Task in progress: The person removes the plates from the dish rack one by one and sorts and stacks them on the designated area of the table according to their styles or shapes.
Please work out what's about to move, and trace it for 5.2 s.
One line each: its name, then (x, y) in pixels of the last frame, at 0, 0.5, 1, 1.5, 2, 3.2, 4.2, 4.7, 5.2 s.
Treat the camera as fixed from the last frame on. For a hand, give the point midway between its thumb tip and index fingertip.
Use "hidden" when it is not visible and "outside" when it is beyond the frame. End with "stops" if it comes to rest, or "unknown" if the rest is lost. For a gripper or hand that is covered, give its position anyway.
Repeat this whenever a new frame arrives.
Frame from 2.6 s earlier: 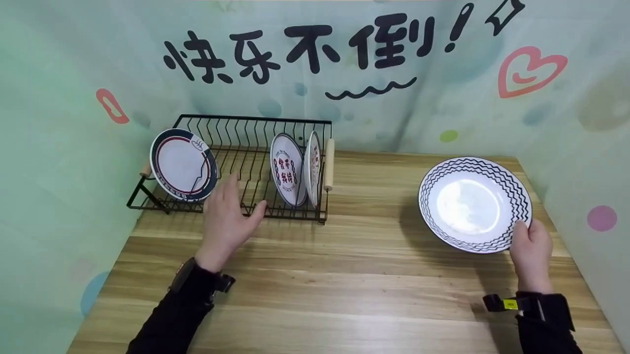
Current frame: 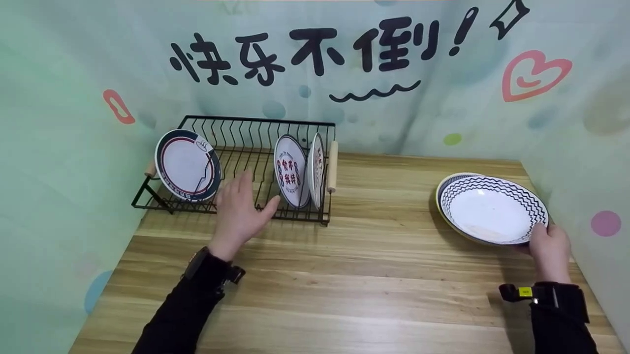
left hand: (262, 175) (268, 172) (272, 169) (277, 165) (279, 162) (278, 155) (279, 159) (281, 161) (281, 167)

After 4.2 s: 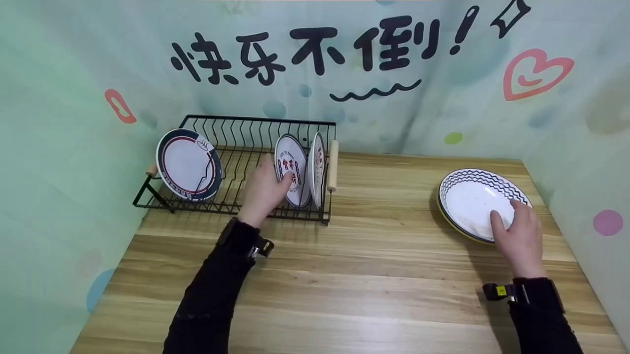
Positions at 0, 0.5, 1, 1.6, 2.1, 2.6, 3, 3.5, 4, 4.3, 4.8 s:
blue-rimmed plate with red Chinese characters: (291, 171) (291, 171) (291, 171) (291, 170) (291, 170) (282, 160) (278, 151) (269, 141) (265, 135) (263, 134) (269, 140)
left hand: (280, 158) (281, 161) (282, 166) (282, 170) (280, 168) (269, 160) (263, 154) (254, 147) (249, 143) (245, 144) (248, 148)
right hand: (502, 200) (494, 200) (486, 200) (468, 201) (453, 202) (439, 199) (431, 197) (428, 193) (423, 191) unknown

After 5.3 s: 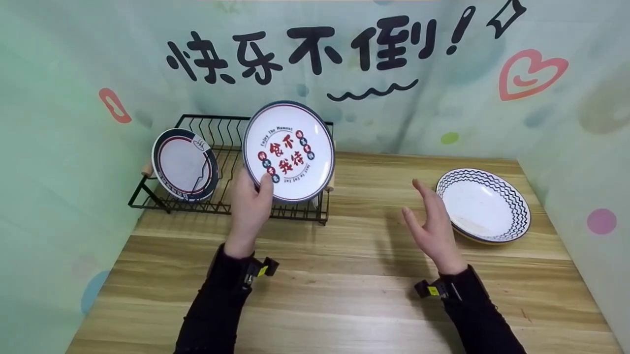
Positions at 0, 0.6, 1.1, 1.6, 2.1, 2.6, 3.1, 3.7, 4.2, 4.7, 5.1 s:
blue-rimmed plate with red Chinese characters: (288, 151) (314, 169) (329, 178) (339, 184) (346, 191) (354, 198) (358, 201) (363, 201) (376, 194) (380, 192) (382, 193)
left hand: (265, 159) (287, 170) (303, 179) (312, 185) (318, 189) (325, 194) (329, 197) (332, 200) (319, 189) (302, 178) (297, 175)
right hand: (409, 187) (401, 189) (401, 190) (399, 191) (394, 195) (393, 198) (395, 203) (401, 200) (413, 195) stops

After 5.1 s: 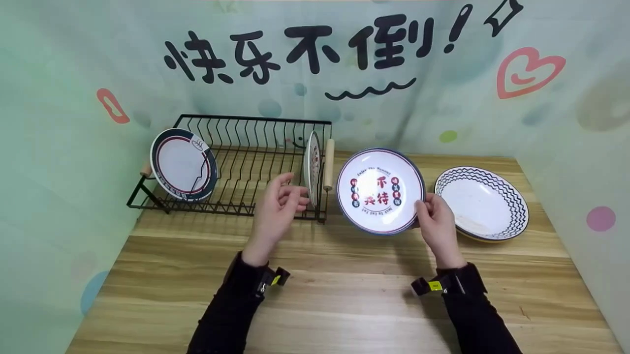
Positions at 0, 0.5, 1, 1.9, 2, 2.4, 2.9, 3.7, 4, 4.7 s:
blue-rimmed plate with red Chinese characters: (381, 192) (383, 193) (383, 196) (384, 202) (383, 203) (382, 206) stops
left hand: (296, 174) (291, 172) (291, 173) (294, 174) (294, 174) (294, 173) (295, 173) (296, 166) (299, 164) (302, 157)
right hand: (415, 193) (417, 195) (415, 197) (416, 202) (415, 202) (414, 205) (413, 207) (412, 206) (413, 205) (419, 196)

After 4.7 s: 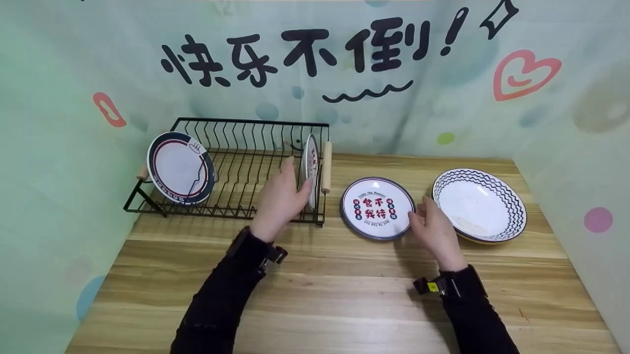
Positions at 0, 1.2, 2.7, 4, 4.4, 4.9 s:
left hand: (300, 160) (303, 158) (310, 171) (307, 171) (305, 168) (293, 162)
right hand: (417, 198) (411, 193) (404, 194) (391, 185) (389, 185) (384, 183)

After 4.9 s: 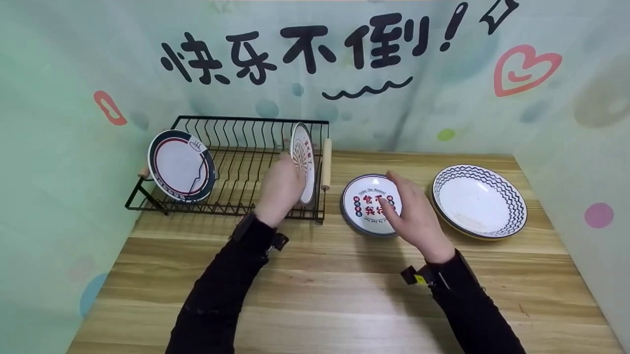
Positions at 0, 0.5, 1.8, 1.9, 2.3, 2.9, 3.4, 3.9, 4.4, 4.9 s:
plate with orange sunburst pattern: (303, 162) (292, 149) (300, 149) (302, 151) (310, 156) (321, 171) (330, 178) (339, 183) (345, 187) (348, 190)
left hand: (293, 159) (278, 149) (277, 151) (279, 152) (286, 157) (296, 172) (304, 177) (311, 183) (316, 186) (319, 188)

